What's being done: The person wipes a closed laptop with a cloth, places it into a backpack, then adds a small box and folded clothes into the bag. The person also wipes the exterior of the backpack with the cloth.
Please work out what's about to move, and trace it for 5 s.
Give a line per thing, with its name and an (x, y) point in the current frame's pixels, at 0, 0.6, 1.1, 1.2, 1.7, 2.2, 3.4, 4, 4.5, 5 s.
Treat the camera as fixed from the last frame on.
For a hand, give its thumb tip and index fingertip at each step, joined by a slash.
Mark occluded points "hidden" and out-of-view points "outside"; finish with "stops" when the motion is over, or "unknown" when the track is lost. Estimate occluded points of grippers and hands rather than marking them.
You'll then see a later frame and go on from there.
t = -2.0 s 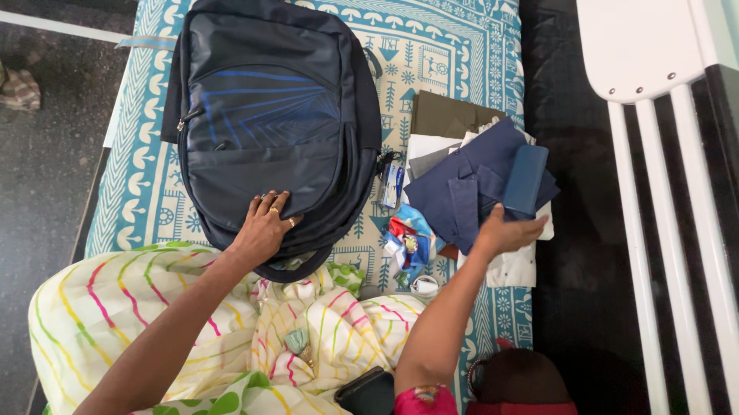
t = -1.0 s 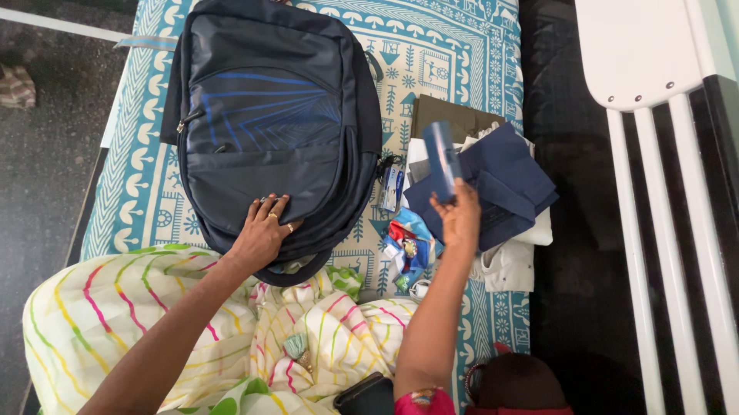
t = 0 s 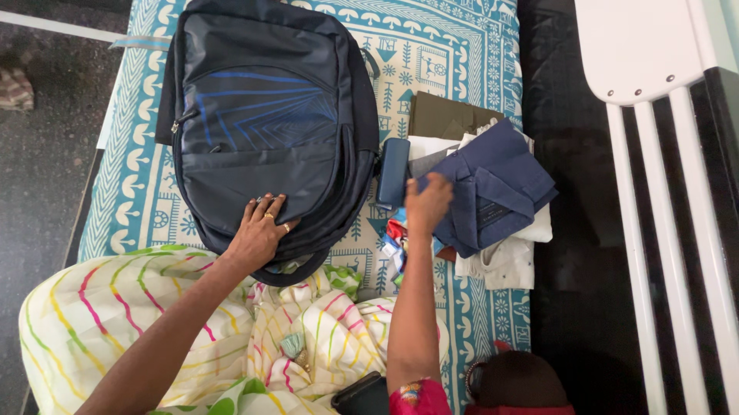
folded navy polo shirt: (487, 188) (491, 190) (488, 191) (492, 188) (519, 197) (448, 132) (294, 167) (296, 168) (286, 179) (298, 172)
left hand: (273, 233)/(296, 221) (274, 236)/(296, 227) (278, 244)/(292, 235) (280, 244)/(294, 236) (289, 245)/(300, 237) (288, 211)/(301, 203) (246, 190)/(234, 167) (268, 160)/(250, 145) (234, 202)/(246, 178) (244, 180)/(244, 158)
right hand: (410, 182)/(432, 176) (433, 170)/(480, 160) (446, 176)/(482, 167) (453, 178)/(483, 169) (550, 197)/(558, 178) (503, 162)/(505, 129) (362, 187)/(380, 170) (356, 180)/(371, 167) (369, 224)/(357, 206) (374, 182)/(382, 167)

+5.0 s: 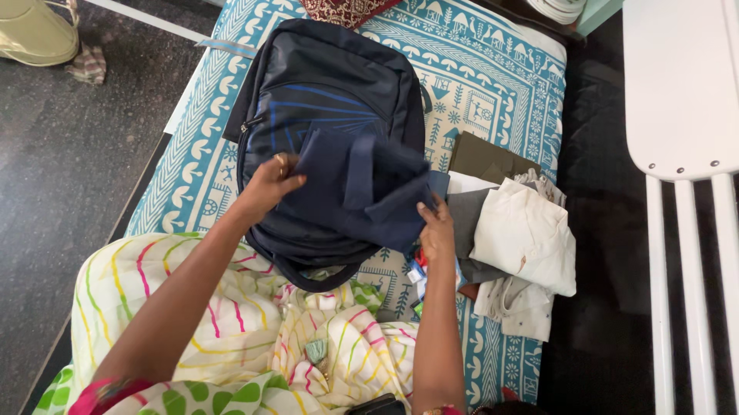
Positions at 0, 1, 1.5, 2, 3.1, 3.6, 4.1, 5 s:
folded navy polo shirt: (356, 188) (352, 185) (354, 184) (350, 177) (577, 224) (529, 237) stops
blue, red and white wiping cloth: (419, 271) (419, 271) (419, 271) (419, 271) (419, 271) (439, 259) (394, 193) (326, 164)
left hand: (301, 185)/(305, 165) (346, 216)/(346, 183) (349, 234)/(375, 205) (363, 207)/(375, 191) (332, 240)/(347, 211) (327, 227)/(341, 210) (341, 239)/(344, 203) (332, 240)/(330, 217)
right hand: (417, 208)/(426, 194) (432, 210)/(440, 200) (410, 260)/(419, 249) (419, 221)/(437, 206) (537, 249)/(542, 228) (415, 280)/(421, 251) (397, 191)/(408, 177) (339, 191)/(324, 171)

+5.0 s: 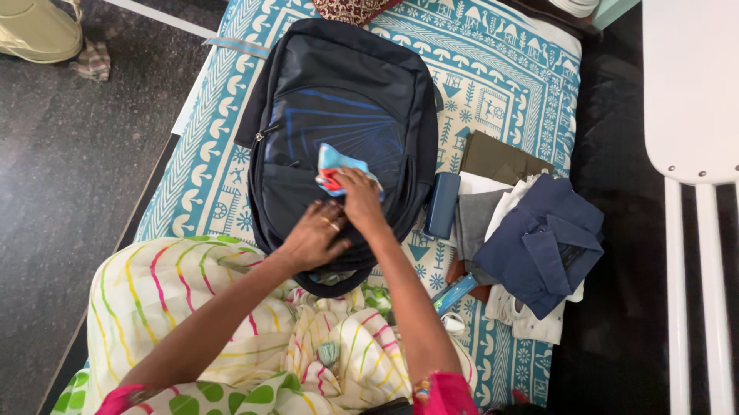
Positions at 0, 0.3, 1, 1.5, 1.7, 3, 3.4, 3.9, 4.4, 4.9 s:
dark navy backpack: (342, 150) (345, 148) (348, 147) (345, 148) (344, 146) (350, 166) stops
blue, red and white wiping cloth: (343, 171) (380, 202) (417, 215) (415, 211) (416, 211) (438, 232) (387, 177) (349, 133) (304, 121) (394, 143)
left hand: (344, 243)/(341, 220) (277, 192)/(255, 165) (295, 208)/(275, 190) (278, 198)/(264, 189) (265, 195)/(263, 186) (272, 221)/(266, 197) (298, 190)/(264, 161) (298, 197)/(273, 174) (304, 202)/(280, 177) (304, 203)/(279, 179)
right hand: (350, 193)/(336, 173) (399, 212)/(391, 200) (400, 220)/(408, 211) (405, 221)/(422, 213) (397, 217)/(424, 210) (426, 236)/(432, 225) (375, 188)/(393, 166) (360, 166)/(349, 138) (305, 146)/(298, 124) (400, 163)/(402, 139)

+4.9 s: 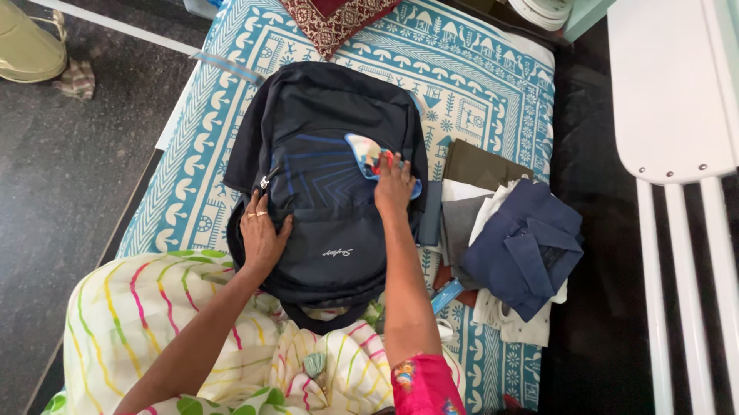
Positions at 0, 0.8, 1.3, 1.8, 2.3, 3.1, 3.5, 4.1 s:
blue, red and white wiping cloth: (375, 159) (293, 126) (383, 140) (342, 216) (348, 215) (386, 236) (350, 254) (390, 245)
left hand: (289, 219)/(263, 196) (289, 218)/(264, 194) (289, 217)/(265, 194) (289, 218)/(263, 195) (288, 217)/(262, 195) (288, 216)/(262, 194) (297, 224)/(302, 202) (295, 242)/(308, 224)
right hand: (384, 177)/(385, 154) (290, 157)/(270, 131) (373, 167)/(373, 139) (356, 223)/(348, 209) (316, 214)/(322, 198) (354, 237)/(357, 226) (320, 256)/(317, 238) (357, 242)/(352, 228)

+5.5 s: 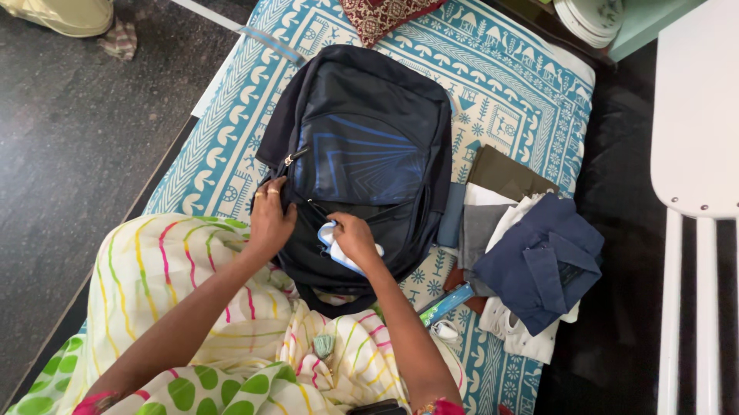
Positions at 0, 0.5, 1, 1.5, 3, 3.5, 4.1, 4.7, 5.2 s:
blue, red and white wiping cloth: (339, 244) (331, 233) (325, 231) (341, 227) (350, 221) (413, 222) (415, 227) (398, 216) (380, 192)
left hand: (292, 205)/(285, 178) (301, 204)/(287, 190) (298, 204)/(284, 194) (298, 203)/(284, 192) (299, 199)/(294, 193) (301, 203)/(297, 196) (321, 217)/(337, 198) (328, 227)/(339, 212) (318, 219)/(328, 208)
right hand: (337, 225)/(330, 216) (310, 210)/(316, 201) (310, 204)/(312, 199) (319, 202)/(313, 200) (352, 195)/(356, 198) (423, 197)/(425, 197) (416, 205)/(429, 197) (377, 215)/(384, 198) (362, 193)/(370, 169)

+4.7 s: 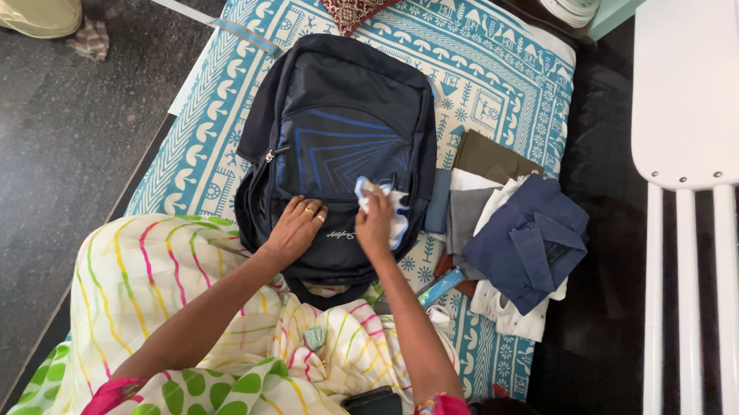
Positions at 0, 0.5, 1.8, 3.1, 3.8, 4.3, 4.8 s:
blue, red and white wiping cloth: (383, 207) (365, 185) (384, 151) (375, 218) (393, 154) (300, 101) (398, 135)
left hand: (314, 222)/(324, 207) (303, 215)/(313, 203) (297, 210)/(291, 189) (284, 202)/(279, 186) (284, 202)/(263, 179) stops
right hand: (363, 207)/(369, 190) (347, 186)/(353, 162) (375, 160)/(381, 135) (366, 232)/(361, 210) (388, 156)/(403, 136) (302, 132)/(283, 102) (396, 144)/(395, 123)

